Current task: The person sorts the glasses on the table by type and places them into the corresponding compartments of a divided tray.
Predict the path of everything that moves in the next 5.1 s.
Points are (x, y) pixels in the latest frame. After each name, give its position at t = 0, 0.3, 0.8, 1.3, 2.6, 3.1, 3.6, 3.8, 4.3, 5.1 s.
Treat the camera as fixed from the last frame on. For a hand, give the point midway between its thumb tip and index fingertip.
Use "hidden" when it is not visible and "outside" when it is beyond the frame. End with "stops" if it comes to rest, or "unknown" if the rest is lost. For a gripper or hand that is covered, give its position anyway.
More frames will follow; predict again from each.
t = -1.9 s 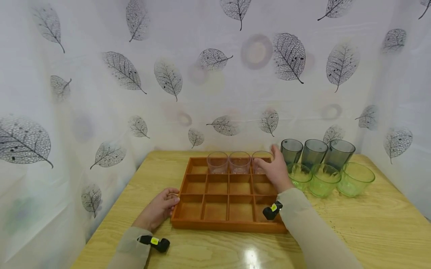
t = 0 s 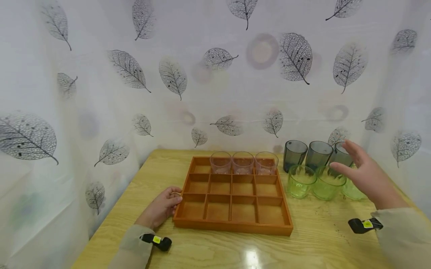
green glass: (354, 188) (354, 188) (354, 188) (360, 181) (361, 182) (363, 180) (367, 176) (368, 172) (369, 165) (336, 158)
right hand: (342, 151) (361, 159) (376, 172) (367, 178) (364, 179) (365, 177) (362, 176) (366, 170) (369, 162) (335, 152)

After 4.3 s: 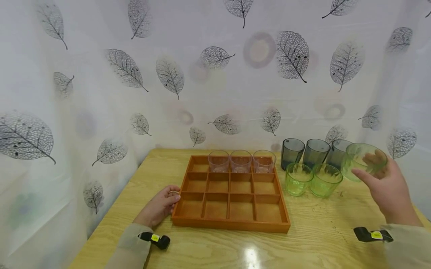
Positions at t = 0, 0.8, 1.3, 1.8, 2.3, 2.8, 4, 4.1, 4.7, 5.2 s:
green glass: (362, 162) (329, 154) (305, 151) (279, 152) (250, 155) (228, 163) (219, 178) stops
right hand: (365, 159) (331, 150) (307, 145) (278, 145) (250, 148) (227, 158) (220, 176) (220, 176) (220, 175) (222, 170)

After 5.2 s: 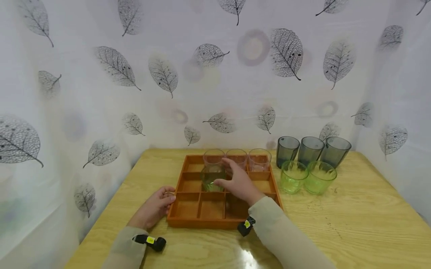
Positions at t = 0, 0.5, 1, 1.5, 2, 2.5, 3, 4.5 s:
right hand: (218, 169) (220, 163) (227, 156) (242, 152) (266, 152) (297, 153) (328, 160) (322, 173)

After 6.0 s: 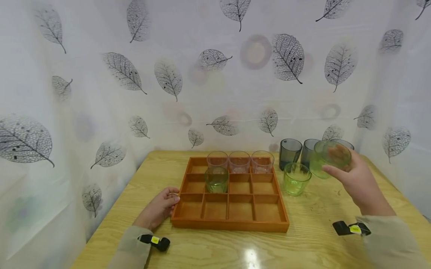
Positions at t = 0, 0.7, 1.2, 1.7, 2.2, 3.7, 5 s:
green glass: (329, 160) (301, 158) (283, 162) (270, 164) (259, 166) (242, 179) (241, 179)
right hand: (330, 154) (302, 152) (284, 154) (271, 156) (258, 159) (242, 175) (245, 172)

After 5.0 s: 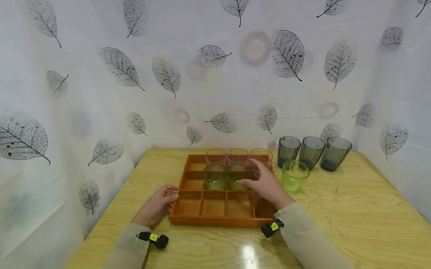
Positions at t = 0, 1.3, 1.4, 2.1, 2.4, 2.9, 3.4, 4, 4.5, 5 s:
green glass: (294, 176) (294, 176) (294, 176) (296, 175) (295, 176) (295, 176) (294, 173) (288, 169) (273, 169) (268, 175)
right hand: (244, 169) (297, 162) (299, 163) (298, 170) (297, 170) (297, 170) (296, 167) (290, 163) (275, 162) (269, 168)

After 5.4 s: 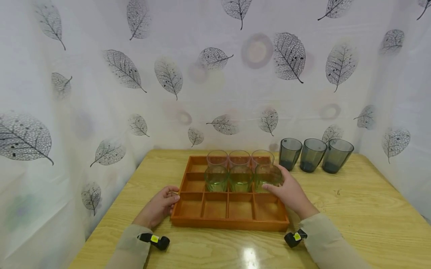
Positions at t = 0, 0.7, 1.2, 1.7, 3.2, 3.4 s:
right hand: (270, 174) (269, 176) (269, 174) (275, 170) (345, 137) (349, 137)

